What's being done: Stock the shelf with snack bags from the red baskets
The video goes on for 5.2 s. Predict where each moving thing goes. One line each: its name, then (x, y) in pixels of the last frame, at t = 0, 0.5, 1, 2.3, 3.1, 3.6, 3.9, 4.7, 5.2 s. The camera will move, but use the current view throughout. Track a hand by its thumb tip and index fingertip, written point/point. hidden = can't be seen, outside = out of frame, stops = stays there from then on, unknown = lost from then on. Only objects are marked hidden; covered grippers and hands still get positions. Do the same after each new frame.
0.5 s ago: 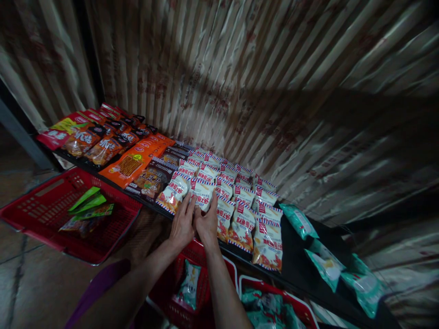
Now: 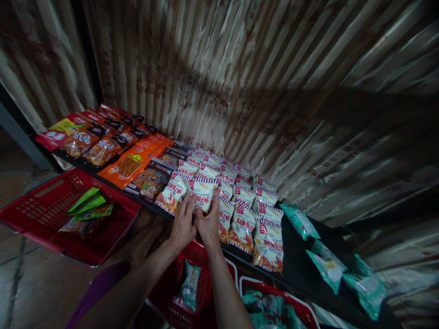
left hand: (195, 214)/(196, 196) (194, 209)/(196, 195) (194, 210)/(196, 195) (196, 210)/(199, 197) (200, 215)/(203, 198) stops
right hand: (199, 206)/(215, 191) (200, 203)/(215, 190) (200, 205)/(211, 192) (202, 208)/(211, 195) (210, 222)/(219, 211) (220, 218)/(230, 205) (221, 220)/(229, 204) (212, 214)/(221, 204) (213, 214)/(222, 203)

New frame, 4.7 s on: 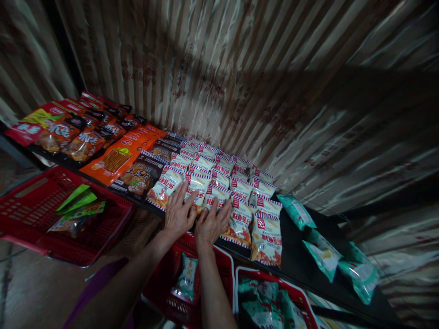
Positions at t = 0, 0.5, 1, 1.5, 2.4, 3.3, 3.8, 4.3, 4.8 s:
left hand: (194, 207)/(198, 191) (194, 207)/(198, 189) (196, 206)/(198, 188) (197, 207)/(199, 189) (207, 255)/(218, 253) (236, 277)/(240, 274) (232, 328)/(232, 328) (249, 321)/(252, 327) (332, 308)/(331, 294)

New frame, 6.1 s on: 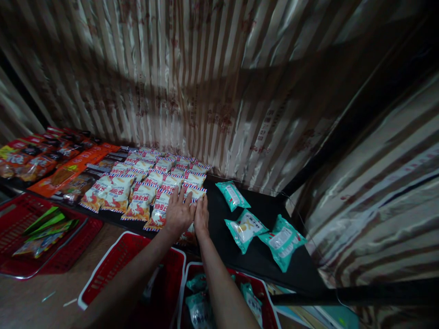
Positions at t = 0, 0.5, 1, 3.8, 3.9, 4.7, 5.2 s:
teal snack bag: (151, 283) (151, 283) hidden (175, 317) outside outside outside
left hand: (193, 204)/(190, 193) (192, 208)/(191, 195) (196, 221)/(198, 208) (172, 292)/(175, 294) (178, 304)/(182, 308) outside outside
right hand: (201, 197)/(204, 194) (211, 193)/(211, 189) (212, 188)/(208, 182) unknown

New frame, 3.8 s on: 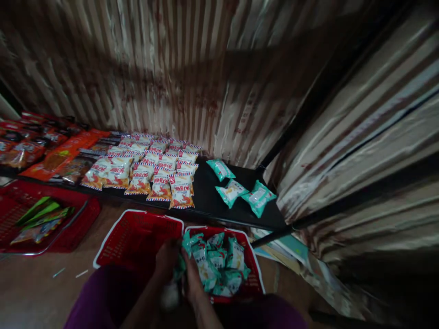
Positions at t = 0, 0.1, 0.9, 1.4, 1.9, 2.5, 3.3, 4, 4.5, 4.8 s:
teal snack bag: (180, 263) (186, 273) outside outside outside (234, 315) outside outside outside (223, 325)
left hand: (177, 244)/(180, 246) (184, 249)/(187, 251) outside/(210, 296) (234, 308)/(226, 286) outside/(221, 305) (213, 320)/(210, 284) (219, 310)/(209, 262) outside/(214, 293) outside/(212, 298) (213, 320)/(211, 292)

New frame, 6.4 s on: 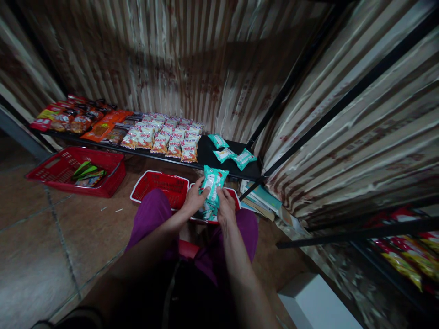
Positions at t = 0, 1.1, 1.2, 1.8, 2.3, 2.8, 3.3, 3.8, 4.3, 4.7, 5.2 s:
teal snack bag: (213, 185) (208, 178) (206, 179) (210, 189) (210, 192) (209, 189) (206, 183) (209, 185) (225, 171) (230, 160) (230, 170)
right hand: (217, 187)/(217, 185) (208, 191)/(211, 181) (210, 191)/(212, 181) (219, 184)/(218, 182) (217, 185)/(217, 184) (223, 184)/(220, 187) (212, 197)/(216, 192) (220, 191)/(219, 188) (232, 166)/(230, 167) (237, 153)/(235, 155) (235, 163)/(232, 162)

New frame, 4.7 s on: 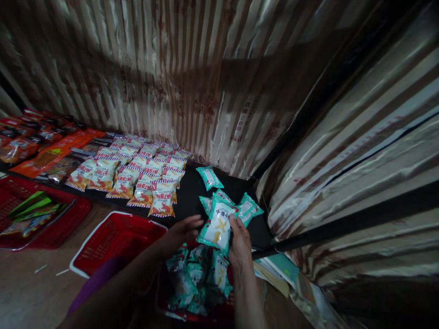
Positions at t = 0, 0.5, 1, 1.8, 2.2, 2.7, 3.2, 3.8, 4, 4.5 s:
teal snack bag: (219, 225) (217, 244) (220, 244) (203, 178) (204, 175) (205, 166) (202, 163) stops
left hand: (200, 230)/(203, 218) (220, 206)/(219, 211) (228, 218)/(224, 218) (200, 173)/(197, 166) (203, 172)/(199, 166) (202, 163)/(197, 159) (198, 168)/(197, 162) stops
right hand: (229, 215)/(227, 214) (225, 235)/(221, 225) (229, 232)/(223, 224) (206, 171)/(207, 171) (208, 168)/(207, 168) (206, 166)/(209, 165) unknown

